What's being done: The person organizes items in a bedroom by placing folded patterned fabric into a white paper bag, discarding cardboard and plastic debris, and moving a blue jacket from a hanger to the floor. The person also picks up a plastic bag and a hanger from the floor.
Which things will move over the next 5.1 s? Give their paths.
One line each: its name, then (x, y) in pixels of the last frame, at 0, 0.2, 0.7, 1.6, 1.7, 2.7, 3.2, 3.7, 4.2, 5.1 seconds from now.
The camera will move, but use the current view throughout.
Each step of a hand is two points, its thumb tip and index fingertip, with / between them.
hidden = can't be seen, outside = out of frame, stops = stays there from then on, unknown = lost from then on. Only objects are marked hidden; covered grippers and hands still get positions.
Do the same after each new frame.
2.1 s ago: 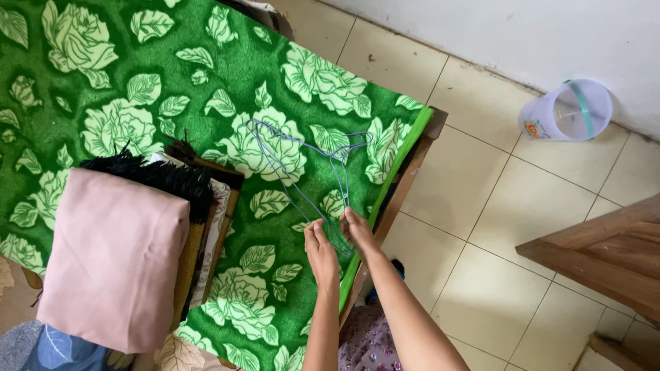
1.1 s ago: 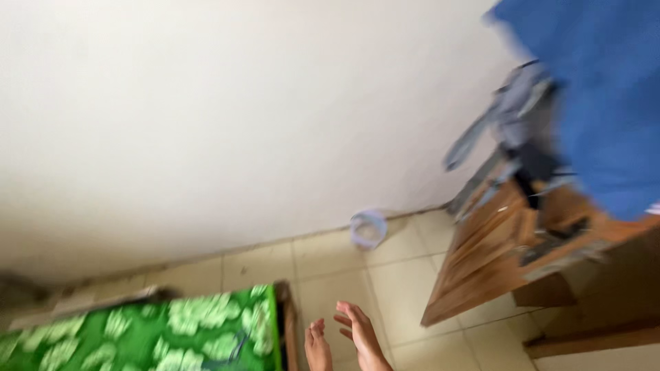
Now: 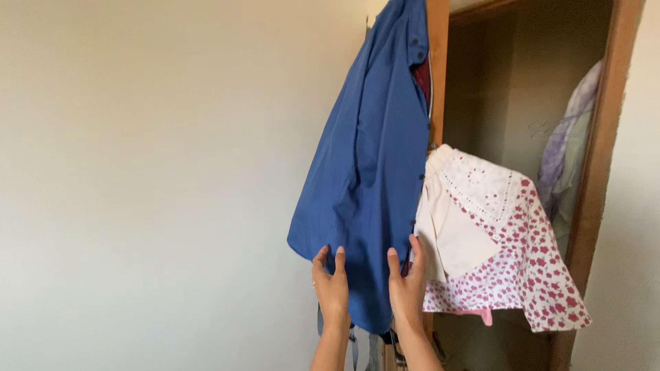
blue jacket with black lining: (366, 170) (366, 170) (372, 163) (362, 150) (358, 152) (353, 148) (326, 204) (295, 283) outside outside
left hand: (340, 249)/(326, 249) (349, 233)/(331, 231) (349, 208)/(336, 211) (362, 137)/(343, 138) (356, 135)/(341, 139) (343, 115)/(335, 108) (287, 144)/(281, 144) (275, 229)/(271, 224) (284, 316)/(289, 315) outside
right hand: (392, 248)/(412, 236) (367, 228)/(400, 214) (373, 222)/(389, 198) (402, 183)/(401, 173) (401, 159)/(405, 147) (328, 95)/(334, 72) (328, 142)/(329, 116) (309, 243)/(315, 216) (300, 349)/(303, 310) outside

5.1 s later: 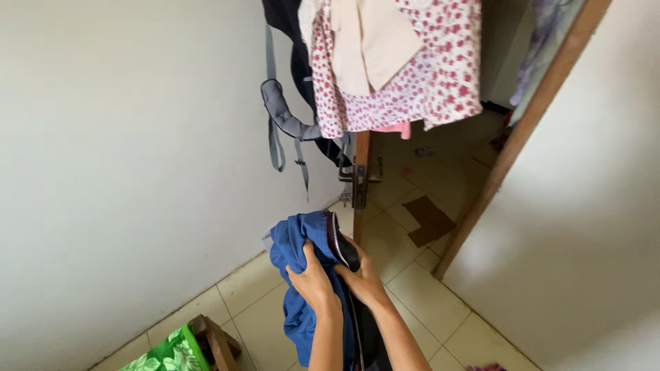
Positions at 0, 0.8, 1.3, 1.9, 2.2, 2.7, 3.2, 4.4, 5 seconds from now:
blue jacket with black lining: (322, 289) (501, 369) outside outside outside outside outside hidden hidden
left hand: (305, 241)/(305, 245) (559, 324)/(538, 312) outside/(649, 342) outside/(642, 364) outside/(643, 361) outside outside/(646, 305) (432, 340)/(418, 303) (353, 275)/(343, 250)
right hand: (335, 267)/(337, 235) (564, 364)/(570, 328) outside outside outside outside outside (522, 332)/(484, 301) (416, 250)/(389, 235)

